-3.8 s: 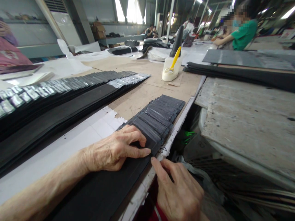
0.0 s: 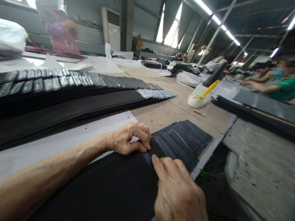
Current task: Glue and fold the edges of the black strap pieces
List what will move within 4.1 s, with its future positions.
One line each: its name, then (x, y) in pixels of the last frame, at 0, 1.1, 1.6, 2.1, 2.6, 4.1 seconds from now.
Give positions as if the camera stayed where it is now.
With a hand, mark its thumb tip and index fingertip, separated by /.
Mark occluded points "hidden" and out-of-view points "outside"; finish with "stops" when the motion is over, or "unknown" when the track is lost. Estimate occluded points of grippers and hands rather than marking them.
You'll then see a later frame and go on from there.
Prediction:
black strap piece: (108, 187) (134, 203) (134, 203) (135, 201) (136, 202) outside
left hand: (147, 149)/(150, 151) (135, 180)/(146, 154) (136, 180)/(146, 155) (135, 179)/(148, 153) (136, 181)/(148, 154) (136, 161)/(136, 166)
right hand: (165, 172)/(152, 157) (162, 153)/(148, 150) (156, 146)/(144, 145) (155, 149)/(142, 143) (156, 150)/(142, 143) (152, 147)/(146, 150)

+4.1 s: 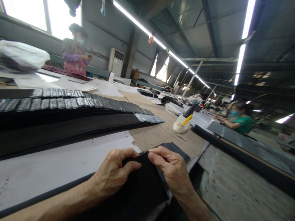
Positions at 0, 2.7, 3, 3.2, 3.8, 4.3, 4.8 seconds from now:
black strap piece: (129, 198) hidden (129, 192) (117, 217) (115, 218) (123, 212) (116, 205)

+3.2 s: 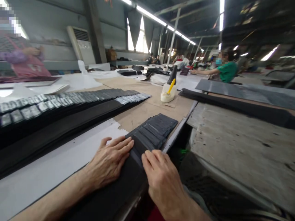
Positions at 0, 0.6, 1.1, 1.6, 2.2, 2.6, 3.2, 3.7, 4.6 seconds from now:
black strap piece: (113, 193) (110, 196) (118, 188) (112, 185) (112, 181) stops
black strap piece: (140, 148) (140, 148) (140, 148) (140, 148) (147, 157) stops
left hand: (127, 151)/(136, 142) (126, 153)/(138, 145) (128, 163)/(137, 144) (120, 167)/(133, 147) (149, 148)/(154, 143) (148, 148)/(151, 144) (150, 149)/(151, 144) (151, 148)/(152, 146) (152, 149)/(157, 150)
right hand: (151, 166)/(142, 162) (148, 160)/(152, 179) (147, 158)/(153, 172) (141, 159)/(143, 171) (166, 157)/(161, 148) (155, 148)/(153, 148) (172, 141)/(172, 145) (191, 175)/(190, 181) (162, 170)/(156, 156)

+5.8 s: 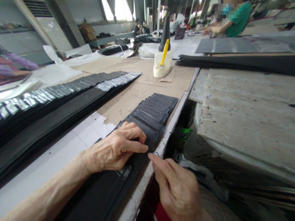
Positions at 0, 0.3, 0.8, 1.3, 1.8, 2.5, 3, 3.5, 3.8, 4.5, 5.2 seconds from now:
black strap piece: (137, 161) (137, 161) (137, 161) (137, 160) (134, 156) (129, 154) (127, 151) (125, 148) (124, 146) (124, 147) (132, 155)
left hand: (136, 146)/(150, 154) (137, 145)/(149, 154) (137, 147)/(149, 156) (139, 146)/(147, 152) (134, 142)/(144, 143) (128, 139)/(139, 145) (125, 134)/(132, 136) (124, 133)/(131, 138) (121, 131)/(128, 134) (120, 132)/(129, 136) (118, 152)/(129, 147)
right hand: (159, 166)/(149, 157) (160, 158)/(154, 154) (159, 166)/(148, 153) (160, 153)/(152, 151) (156, 158)/(145, 148) (144, 151)/(137, 147) (144, 149)/(138, 148) (136, 143)/(130, 144) (136, 143)/(131, 143) (136, 144)/(129, 143) (140, 134)/(128, 135)

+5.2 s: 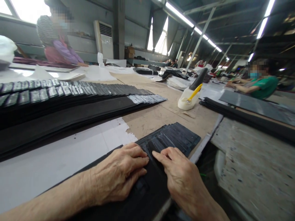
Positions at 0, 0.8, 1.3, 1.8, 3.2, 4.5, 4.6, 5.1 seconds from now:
black strap piece: (155, 178) (154, 176) (150, 171) (149, 168) (149, 172) (150, 174) (151, 179) (149, 180)
left hand: (146, 169)/(155, 168) (144, 169)/(153, 168) (145, 143)/(152, 147) (142, 140)/(148, 148) (139, 150)/(140, 153) (136, 158)/(140, 158) (136, 159)/(140, 156) (141, 151)/(142, 143)
right hand: (166, 160)/(152, 154) (163, 157)/(152, 155) (162, 161)/(150, 155) (161, 161)/(149, 151) (159, 162)/(146, 157) (155, 149)/(152, 151) (152, 154)/(153, 155) (148, 158)/(153, 164)

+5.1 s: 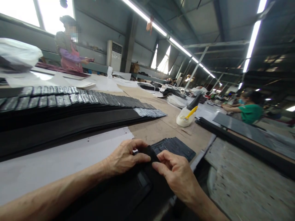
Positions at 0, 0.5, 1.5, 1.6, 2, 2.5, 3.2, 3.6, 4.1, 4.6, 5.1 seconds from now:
black strap piece: (156, 180) (158, 181) (157, 177) (157, 177) (157, 175) (103, 197) (142, 194) stops
black strap piece: hidden hidden hidden hidden hidden (150, 177) (159, 161) (168, 174) (164, 174) (157, 180) (160, 181)
left hand: (150, 156)/(150, 151) (151, 151)/(149, 155) (152, 150)/(148, 154) (152, 150)/(149, 154) (150, 152)/(151, 152) (129, 156)/(130, 152) (151, 158)/(152, 154) (162, 160)/(165, 155) (160, 164)/(158, 158) (157, 170)/(161, 161) (162, 172)/(168, 173)
right hand: (155, 163)/(158, 168) (153, 154)/(155, 167) (168, 166)/(176, 185) (163, 161)/(168, 177) (161, 160)/(168, 176) (158, 165)/(168, 179) (166, 169)/(166, 180) (183, 181)/(183, 181) (172, 177)/(175, 174) (161, 177)/(163, 169) (183, 201)/(175, 188)

